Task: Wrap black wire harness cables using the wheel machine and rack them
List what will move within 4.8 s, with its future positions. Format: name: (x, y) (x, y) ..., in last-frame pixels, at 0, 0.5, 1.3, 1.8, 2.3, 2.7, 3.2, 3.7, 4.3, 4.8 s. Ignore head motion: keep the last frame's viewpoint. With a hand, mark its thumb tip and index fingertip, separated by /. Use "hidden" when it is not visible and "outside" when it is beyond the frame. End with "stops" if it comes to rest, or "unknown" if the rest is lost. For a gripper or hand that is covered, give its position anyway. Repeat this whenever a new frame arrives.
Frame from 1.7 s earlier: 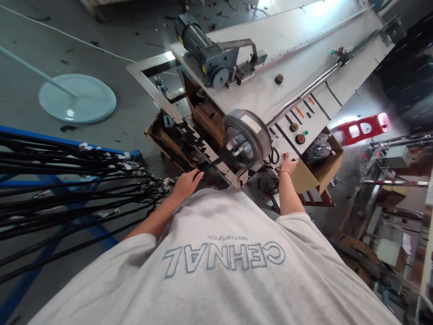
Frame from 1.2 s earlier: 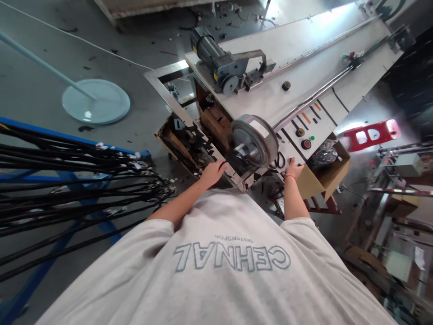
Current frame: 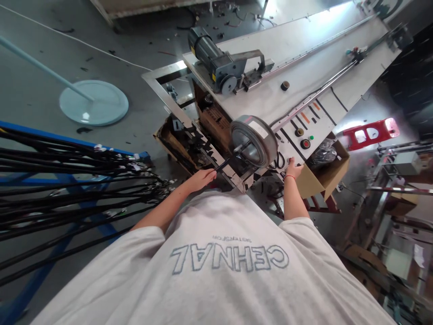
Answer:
black wire harness: (225, 164) (228, 161) (229, 160) (227, 165) (225, 159) (231, 151) (228, 137) (229, 137) (225, 162) (212, 187)
black-handled scissors: (279, 157) (279, 157) (279, 157) (279, 157) (277, 159) (276, 160) (259, 185) (275, 179) (283, 153) (283, 153)
left hand: (218, 172)/(214, 180) (231, 166)/(228, 168) (224, 163)/(224, 172) (237, 157)/(229, 165) (245, 149)/(238, 159) (240, 150)/(233, 146) (231, 139)/(227, 137) (229, 137)/(222, 140) (225, 161)/(214, 170) (200, 206)/(212, 200)
right hand: (293, 158)/(300, 163) (293, 158)/(301, 164) (292, 158)/(300, 163) (286, 122)/(284, 123) (265, 123)/(258, 130) (273, 166)/(277, 161) (265, 179)/(244, 182) (270, 169)/(267, 185) (237, 153)/(235, 161) (223, 170)/(223, 173)

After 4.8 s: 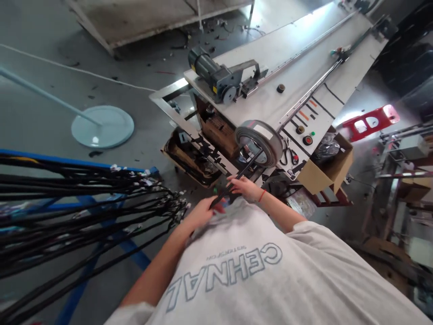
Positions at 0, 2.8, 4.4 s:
black wire harness: (225, 191) (167, 180) outside
left hand: (216, 210)/(225, 204) (157, 210)/(195, 199) unknown
right hand: (233, 174)/(233, 177) (229, 210)/(214, 201) (227, 203)/(229, 200)

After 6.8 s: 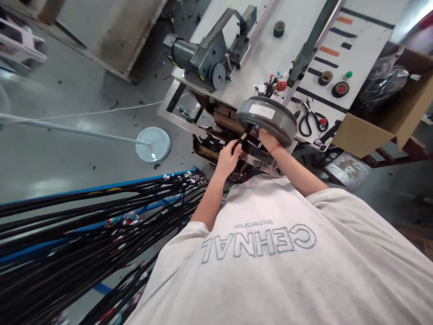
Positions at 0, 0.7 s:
right hand: (249, 127)/(248, 132) (255, 133)/(255, 146)

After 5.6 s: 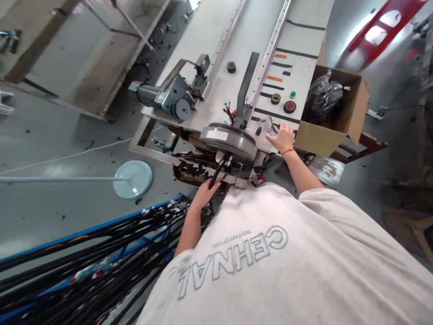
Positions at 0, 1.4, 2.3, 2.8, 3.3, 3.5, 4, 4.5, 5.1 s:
black wire harness: (216, 175) (213, 189) (220, 171) (222, 174) (219, 172) (222, 173) (220, 175) (224, 171) (223, 173)
left hand: (220, 183)/(220, 183) (219, 200)/(219, 200) (223, 173)/(222, 181) (224, 176)/(224, 183) (223, 174)/(222, 180) (224, 175)/(224, 180) (223, 179)/(222, 183) (224, 175)/(226, 181) (227, 177)/(226, 182)
right hand: (266, 134)/(276, 125) (282, 128)/(297, 122) (283, 128)/(301, 124) stops

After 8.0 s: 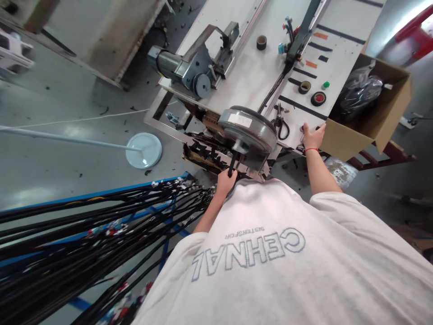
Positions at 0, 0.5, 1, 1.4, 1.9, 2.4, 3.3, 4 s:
black wire harness: (233, 162) (233, 167) (231, 165) (233, 160) (233, 162) (241, 148) (228, 144) (217, 140)
black-handled scissors: (280, 121) (280, 121) (280, 121) (280, 121) (280, 121) (280, 121) (263, 162) (258, 171)
left hand: (235, 172)/(234, 178) (229, 184)/(227, 191) (231, 181)/(228, 188) (237, 167)/(236, 172) (230, 155)/(235, 157) (243, 151)/(237, 149) unknown
right hand: (304, 122)/(324, 123) (303, 124)/(324, 124) (303, 124)/(323, 124) (303, 125)/(322, 125) (256, 97)/(258, 104) (268, 120)/(270, 124) (263, 175)/(257, 159) (253, 156)/(255, 174)

